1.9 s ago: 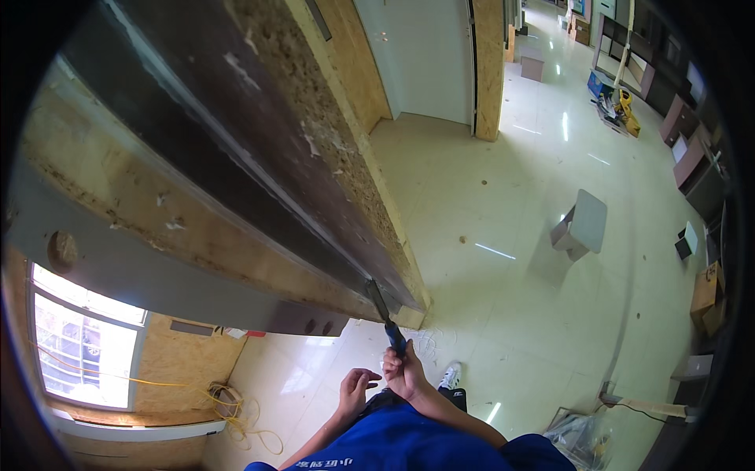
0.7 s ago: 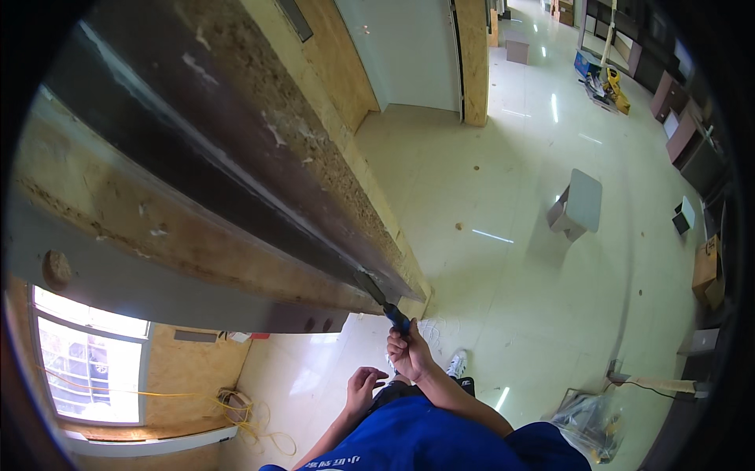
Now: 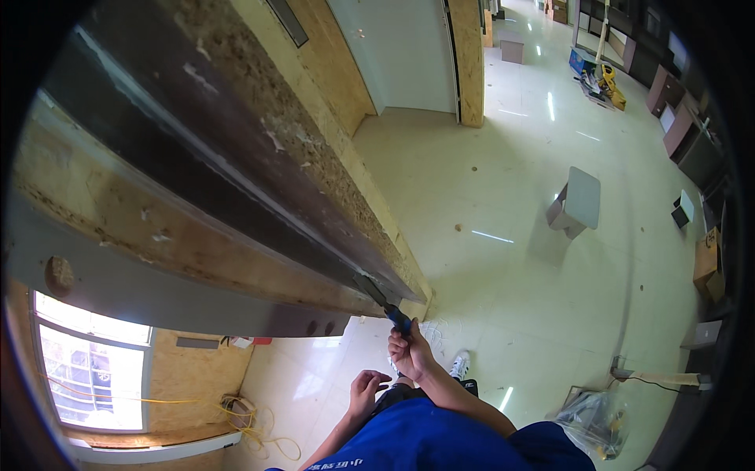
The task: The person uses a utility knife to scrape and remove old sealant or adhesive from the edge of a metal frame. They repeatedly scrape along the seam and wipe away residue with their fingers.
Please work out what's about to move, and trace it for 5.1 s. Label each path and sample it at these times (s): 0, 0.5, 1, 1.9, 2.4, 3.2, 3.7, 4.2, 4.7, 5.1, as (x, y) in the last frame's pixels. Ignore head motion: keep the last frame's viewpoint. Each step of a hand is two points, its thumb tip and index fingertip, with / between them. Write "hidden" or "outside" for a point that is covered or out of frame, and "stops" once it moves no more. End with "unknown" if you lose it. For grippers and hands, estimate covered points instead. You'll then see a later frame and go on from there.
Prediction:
scraper with blue and black handle: (387, 307) (380, 311) (389, 310) (390, 305) (388, 311) (392, 309) (397, 309) (402, 305) (414, 305) (412, 301)
strip of old white sealant: hidden hidden hidden hidden hidden (367, 275) (366, 281) (377, 277) (383, 271) (383, 271)
left hand: (377, 377)/(380, 376) (375, 379)/(379, 378) (376, 382)/(379, 382) (377, 385)/(381, 384) (378, 384)/(381, 384) (379, 387)/(381, 387) (376, 384)/(379, 383) (387, 369)/(391, 367) (411, 350)/(408, 329) (408, 326)/(413, 316)
right hand: (419, 319)/(398, 332) (414, 322)/(392, 336) (420, 319)/(398, 334) (420, 319)/(399, 334) (419, 318)/(398, 330) (422, 317)/(402, 327) (433, 323)/(411, 331) (434, 322)/(412, 333) (433, 336)/(413, 333) (429, 339)/(428, 326)

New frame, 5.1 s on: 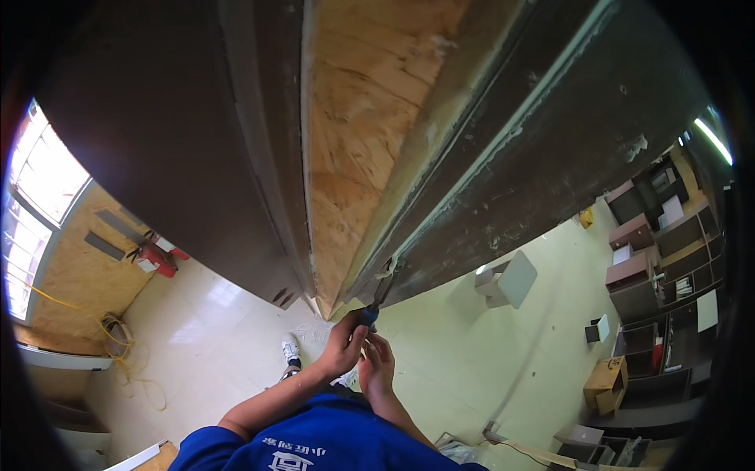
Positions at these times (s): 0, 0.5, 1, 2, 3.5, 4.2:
scraper with blue and black handle: (375, 305) (383, 299) (387, 299) (392, 302) (394, 297) (398, 298)
left hand: (366, 327)/(368, 319) (372, 319)/(377, 305) (374, 317)/(378, 304) (378, 323)/(376, 314) (382, 319)/(380, 310) (389, 312)/(388, 301)
right hand: (371, 346)/(372, 333) (384, 365)/(382, 358) (380, 369)/(378, 366) (372, 374)/(369, 372) (362, 382)/(358, 381) (362, 382)/(357, 381)

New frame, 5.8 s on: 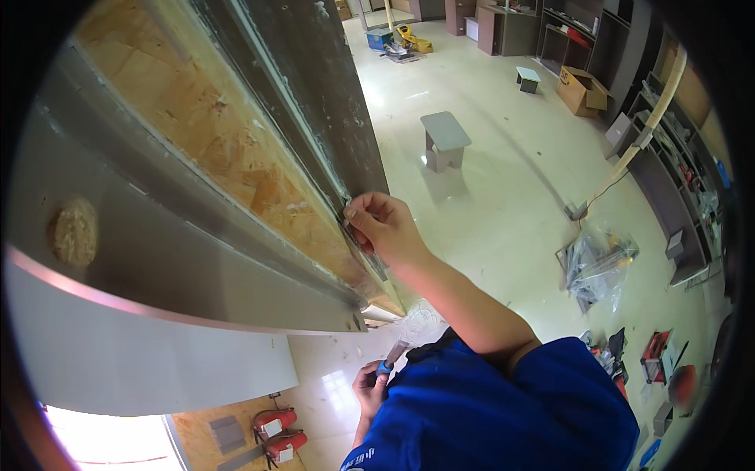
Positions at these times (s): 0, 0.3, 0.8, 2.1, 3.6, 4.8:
strip of old white sealant: (348, 214) (354, 213) (354, 215) (349, 185) hidden hidden
right hand: (350, 213)/(353, 219) (359, 199)/(359, 201) (345, 187)/(348, 202) (339, 167)/(340, 177) (348, 179)/(337, 159) (338, 171)/(338, 163)

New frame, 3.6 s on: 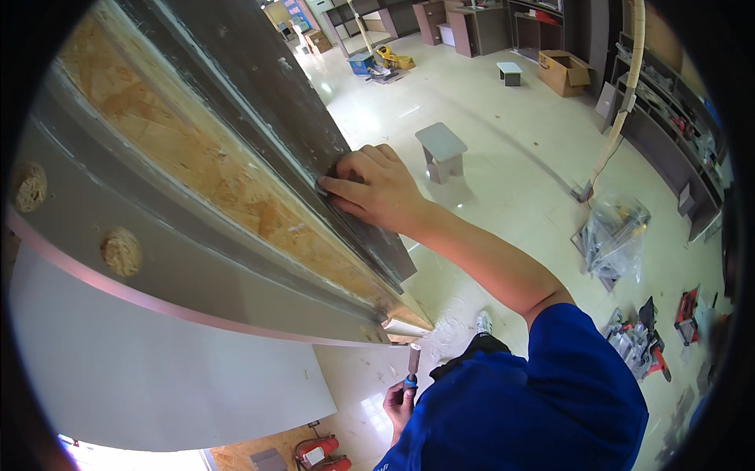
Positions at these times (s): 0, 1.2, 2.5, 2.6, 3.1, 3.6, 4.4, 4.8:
scraper with blue and black handle: (412, 376) (408, 371) (425, 354) (427, 345) (385, 296) (364, 276) (377, 258) (376, 261)
left hand: (410, 389)/(407, 384) (409, 387)/(408, 383) (422, 369)/(417, 363) (426, 360)/(418, 352) (418, 301)/(403, 310) (402, 265)/(393, 284) (399, 266)/(385, 270) (398, 267)/(381, 270)
right hand: (342, 201)/(328, 184) (332, 194)/(329, 187) (456, 66)/(471, 55) (493, 103)/(502, 95) (413, 280)/(394, 283) (412, 282)/(408, 308) (410, 268)/(411, 290) (412, 270)/(416, 291)

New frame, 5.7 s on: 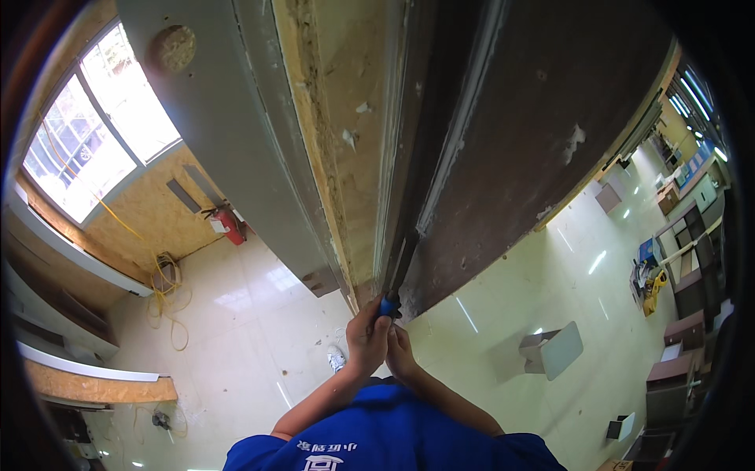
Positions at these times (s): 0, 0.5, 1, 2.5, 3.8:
scraper with blue and black handle: (393, 290) (395, 286) (393, 280) (389, 283) (327, 335)
left hand: (386, 317)/(384, 296) (387, 312)/(388, 294) (383, 310)/(385, 292) (380, 308)/(384, 299) (319, 359)/(318, 341)
right hand: (391, 325)/(375, 332) (391, 321)/(376, 328) (388, 317)/(373, 329) (387, 321)/(372, 336) (398, 348)/(414, 352)

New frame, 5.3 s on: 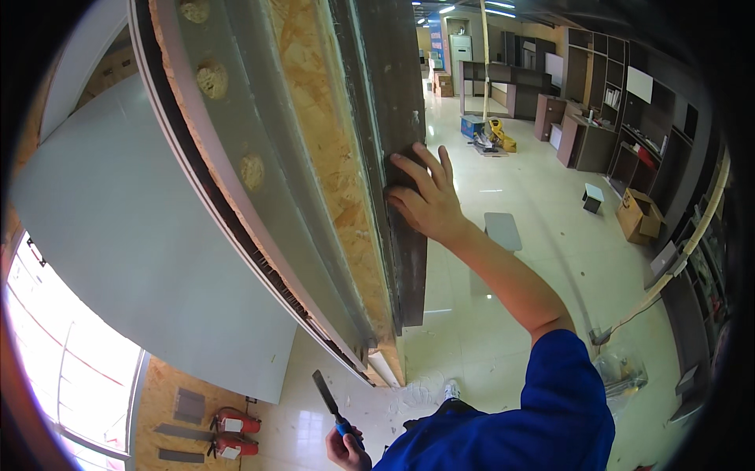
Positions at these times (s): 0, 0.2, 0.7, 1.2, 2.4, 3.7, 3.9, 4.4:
scraper with blue and black handle: (337, 416) (337, 416) (344, 412) (372, 378) (408, 276) (411, 264) stops
left hand: (344, 434)/(345, 428) (345, 435)/(345, 428) (349, 430)/(350, 425) (381, 401)/(375, 392) (422, 302)/(415, 301) (420, 291)/(416, 287) stops
right hand: (395, 201)/(395, 192) (397, 212)/(399, 202) (398, 181)/(402, 178) (478, 240)/(476, 223) (462, 274)/(456, 271) (452, 289)/(450, 290) (451, 291)/(449, 292) (454, 297)/(452, 299)

